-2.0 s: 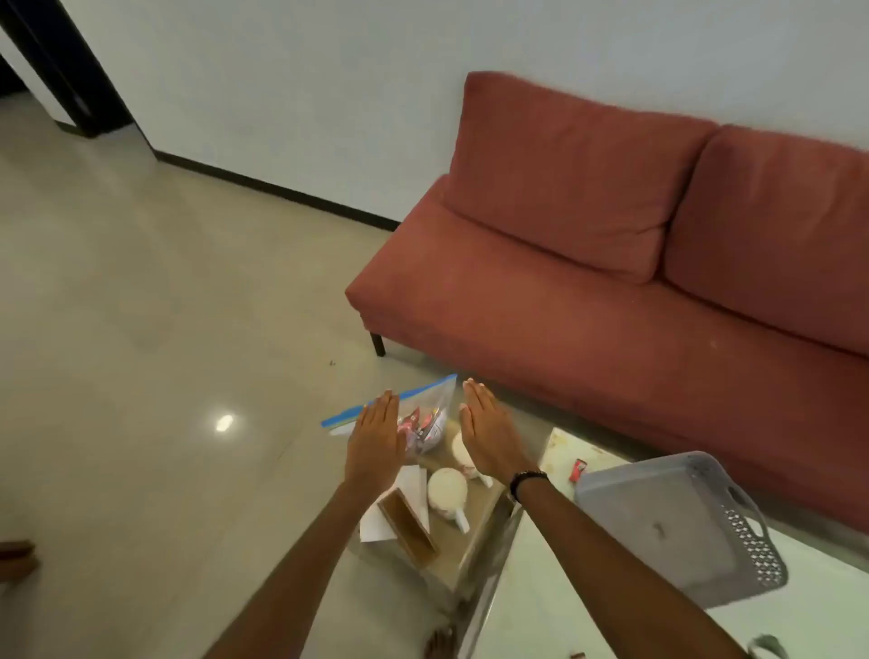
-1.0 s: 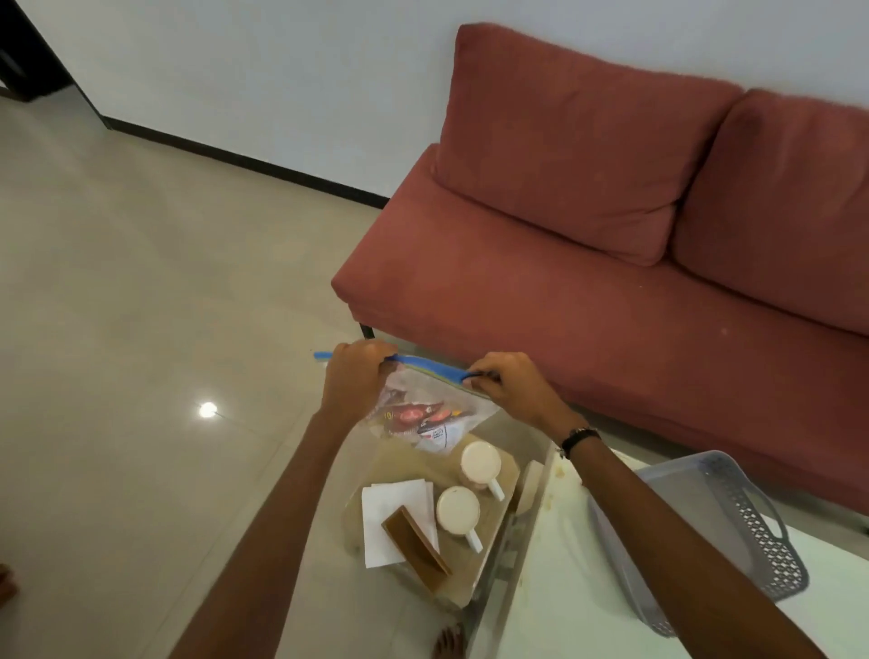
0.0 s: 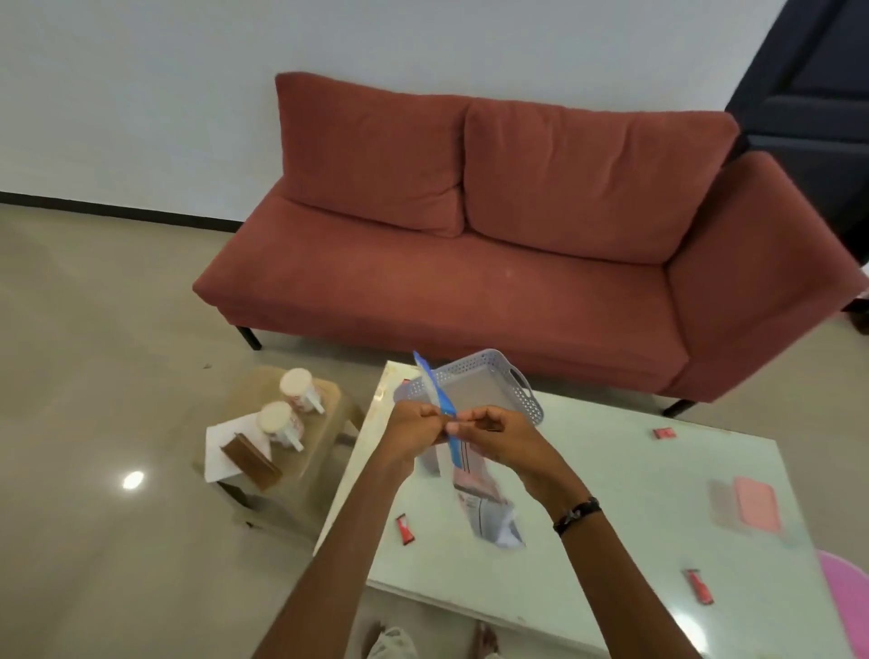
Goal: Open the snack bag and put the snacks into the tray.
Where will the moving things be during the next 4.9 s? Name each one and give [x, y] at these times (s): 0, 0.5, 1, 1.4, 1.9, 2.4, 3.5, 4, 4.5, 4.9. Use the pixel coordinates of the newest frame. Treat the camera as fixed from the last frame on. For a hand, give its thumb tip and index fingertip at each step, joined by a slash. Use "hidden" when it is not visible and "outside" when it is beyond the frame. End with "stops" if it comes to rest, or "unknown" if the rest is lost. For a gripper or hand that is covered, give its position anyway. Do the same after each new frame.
clear zip bag with blue seal: [471, 469] [469, 450] [474, 472] [465, 456] [474, 482] [469, 482] [470, 460] [480, 428] [478, 473] [484, 458]
left hand: [452, 422]/[457, 423] [493, 430]/[489, 430] [474, 431]/[476, 433] [473, 428]/[474, 430] [474, 446]/[475, 472] [480, 452]/[480, 475] [474, 441]/[477, 466] [477, 431]/[467, 453] [486, 421]/[476, 418] [480, 425]/[467, 427]
right hand: [448, 429]/[454, 424] [483, 416]/[484, 432] [493, 429]/[486, 436] [475, 459]/[477, 466] [475, 454]/[470, 474] [486, 452]/[489, 474] [481, 444]/[486, 463] [484, 429]/[501, 454] [495, 440]/[511, 457] [511, 424]/[519, 432]

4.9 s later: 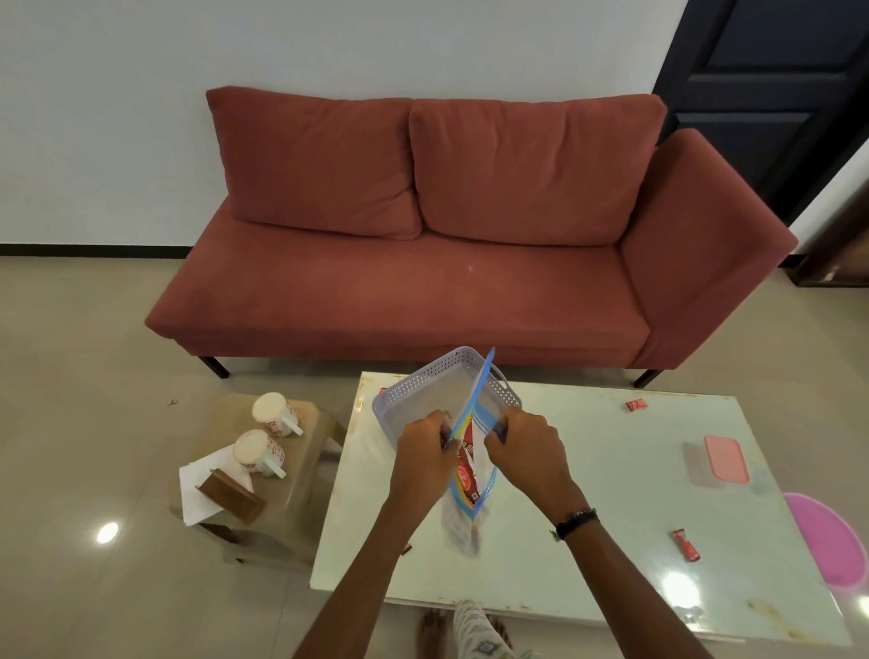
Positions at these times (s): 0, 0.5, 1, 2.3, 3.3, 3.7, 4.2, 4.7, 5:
clear zip bag with blue seal: [470, 462] [459, 487] [458, 497] [460, 483] [434, 376] [435, 388] [439, 393] [445, 402] [445, 403]
red and yellow snack packet: hidden hidden [460, 462] [432, 472] [469, 323] [465, 364] [467, 363] [465, 357] [465, 357]
left hand: [462, 430]/[449, 434] [463, 424]/[453, 411] [454, 428]/[442, 421] [401, 428]/[397, 435] [386, 356]/[387, 369] [393, 369]/[396, 379] [398, 373]/[398, 382] [408, 381]/[405, 386] [410, 386]/[403, 388]
right hand: [492, 424]/[500, 431] [463, 432]/[467, 439] [479, 413]/[488, 424] [431, 462]/[436, 461] [488, 309]/[489, 311] [480, 357]/[480, 357] [485, 352]/[482, 353] [430, 414]/[436, 411] [430, 419]/[432, 419]

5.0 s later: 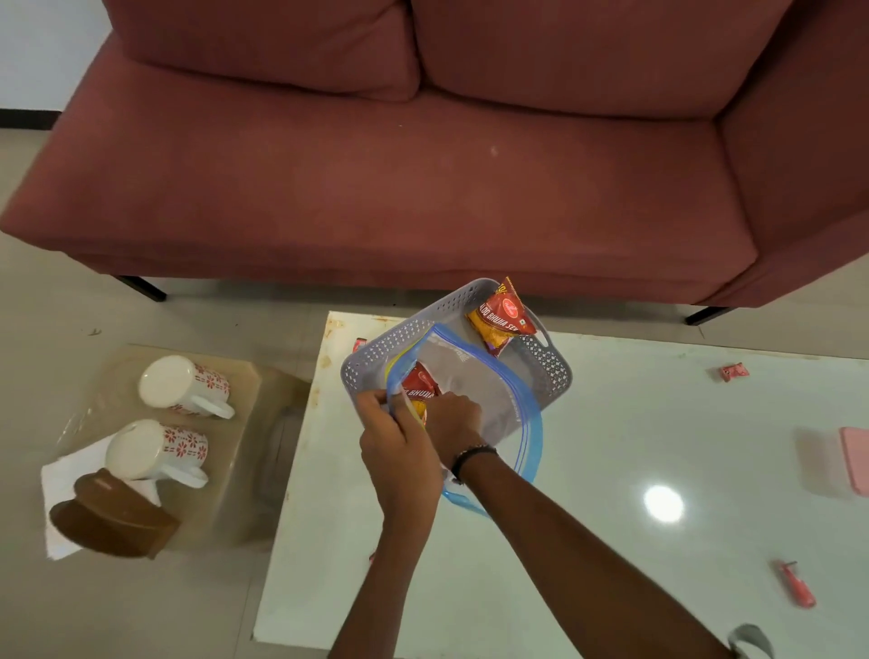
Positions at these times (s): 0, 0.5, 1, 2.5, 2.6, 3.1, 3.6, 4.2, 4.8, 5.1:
clear zip bag with blue seal: [464, 414] [446, 402] [451, 386] [458, 398] [459, 414] [438, 395] [430, 383] [422, 402] [432, 388] [460, 371]
salted peanuts packet: [430, 404] [428, 382] [556, 280] [538, 362] stops
red and yellow snack packet: [420, 387] [420, 387] [420, 387] [416, 390] [416, 394] [427, 379] [557, 230] [489, 356] [497, 347] [497, 347]
left hand: [397, 384]/[384, 380] [380, 363]/[378, 373] [378, 345]/[376, 356] [391, 371]/[394, 384] [387, 381]/[391, 390] [375, 353]/[371, 358] [363, 361]/[363, 372] [359, 373]/[357, 386] [365, 363]/[366, 374] [380, 368]/[389, 367]
right hand: [432, 411]/[434, 407] [469, 384]/[458, 373] [613, 272]/[598, 255] [416, 366]/[419, 370] [418, 374]/[422, 374] [437, 355]/[436, 354] [600, 212]/[592, 229] [501, 336]/[503, 342] [518, 400]/[513, 364] [458, 486]/[491, 423]

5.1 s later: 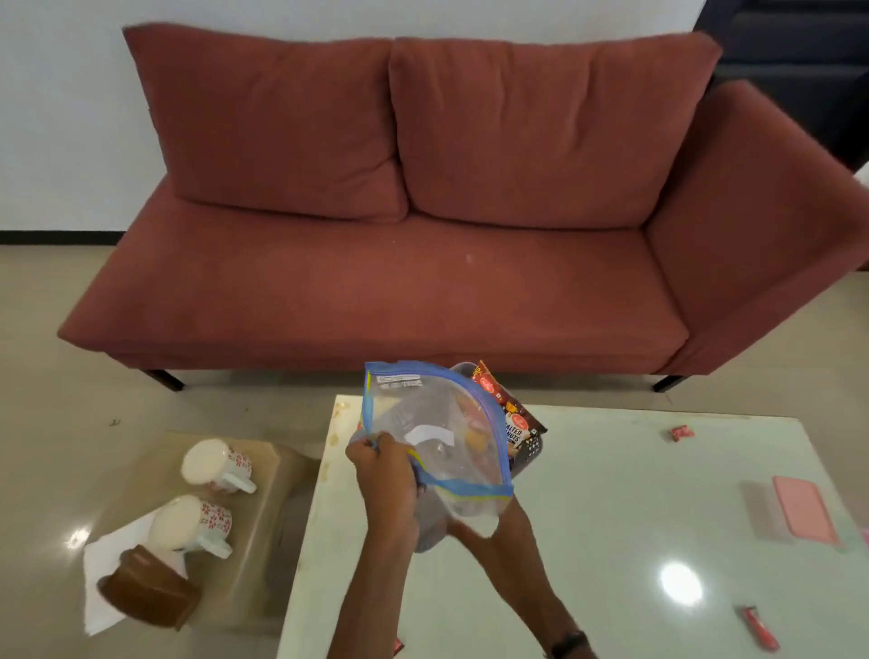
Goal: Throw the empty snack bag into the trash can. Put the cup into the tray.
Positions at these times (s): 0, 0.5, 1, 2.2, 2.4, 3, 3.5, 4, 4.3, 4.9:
clear zip bag with blue seal: [440, 438] [543, 458] outside outside outside outside [854, 574] outside stops
left hand: [386, 437]/[392, 437] [488, 442]/[451, 417] [751, 509]/[767, 483] outside outside outside outside/[849, 584] outside outside [812, 565]/[788, 542]
right hand: [442, 522]/[465, 475] [612, 430]/[601, 421] outside outside outside outside outside/[856, 569] outside outside outside

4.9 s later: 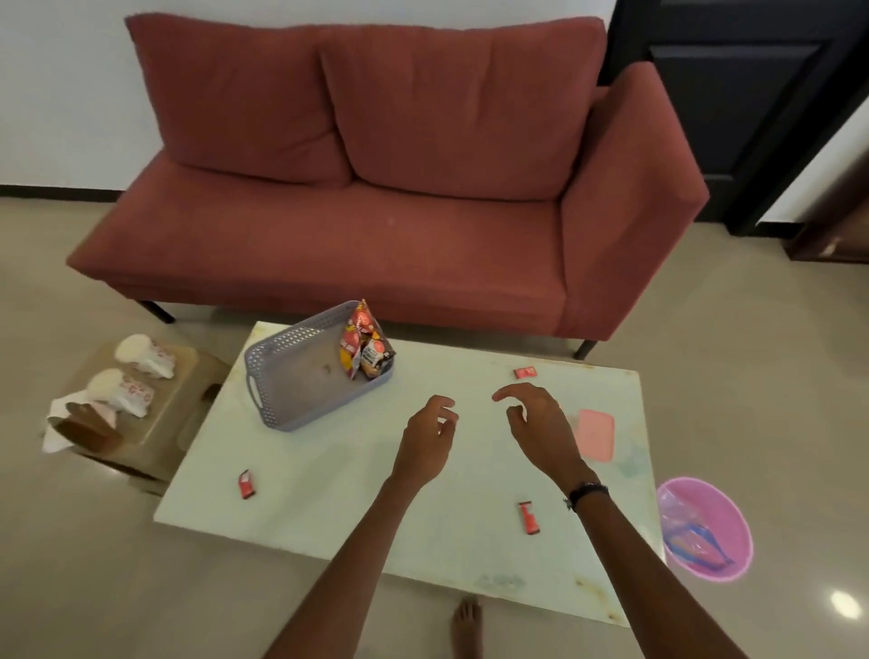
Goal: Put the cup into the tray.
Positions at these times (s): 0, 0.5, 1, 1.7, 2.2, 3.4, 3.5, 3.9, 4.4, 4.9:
white floral mug: [119, 391] [119, 391] [119, 391] [120, 386] [131, 372] [318, 342] stops
white floral mug: [145, 356] [145, 356] [145, 356] [148, 352] [159, 344] [329, 376] stops
left hand: [453, 415]/[454, 404] [300, 437]/[308, 429] [138, 434]/[144, 422] [136, 395]/[128, 390] [138, 386]/[143, 387] [300, 352]/[307, 353] [301, 353]/[308, 352] [301, 353]/[308, 355] [258, 355]/[265, 350] [108, 394]/[112, 381]
right hand: [518, 407]/[497, 401] [352, 418]/[334, 407] [200, 391]/[187, 385] [156, 367]/[161, 359] [164, 361]/[164, 364] [303, 389]/[302, 385] [305, 384]/[304, 381] [304, 380]/[305, 382] [291, 391]/[293, 381] [149, 384]/[143, 379]

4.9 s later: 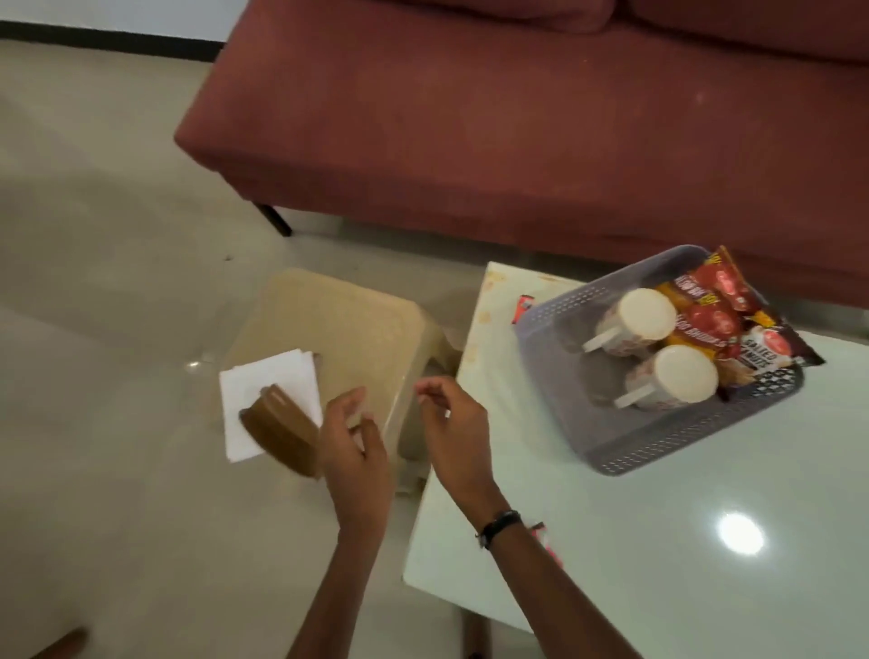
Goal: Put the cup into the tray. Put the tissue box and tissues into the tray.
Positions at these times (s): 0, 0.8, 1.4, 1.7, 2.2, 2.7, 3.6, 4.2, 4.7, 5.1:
brown wooden tissue holder: [282, 431] [318, 400] [587, 359] [576, 379] [573, 379] [575, 380] [586, 383] stops
stack of white tissues: [266, 397] [266, 397] [266, 397] [266, 397] [266, 397] [266, 397] [266, 397] [279, 397] [353, 399] [502, 404]
left hand: [364, 416]/[365, 389] [320, 425]/[294, 393] [613, 384]/[591, 345] [598, 392]/[581, 361] [600, 395]/[580, 362] [600, 390]/[584, 360] [277, 412]/[264, 400] [263, 412]/[235, 406] [338, 419]/[339, 387] [498, 422]/[493, 401]
right hand: [428, 398]/[415, 386] [330, 415]/[333, 402] [625, 385]/[616, 369] [615, 391]/[607, 391] [614, 391]/[606, 392] [618, 385]/[613, 381] [335, 391]/[337, 400] [297, 400]/[314, 390] [356, 396]/[381, 370] [501, 414]/[524, 388]

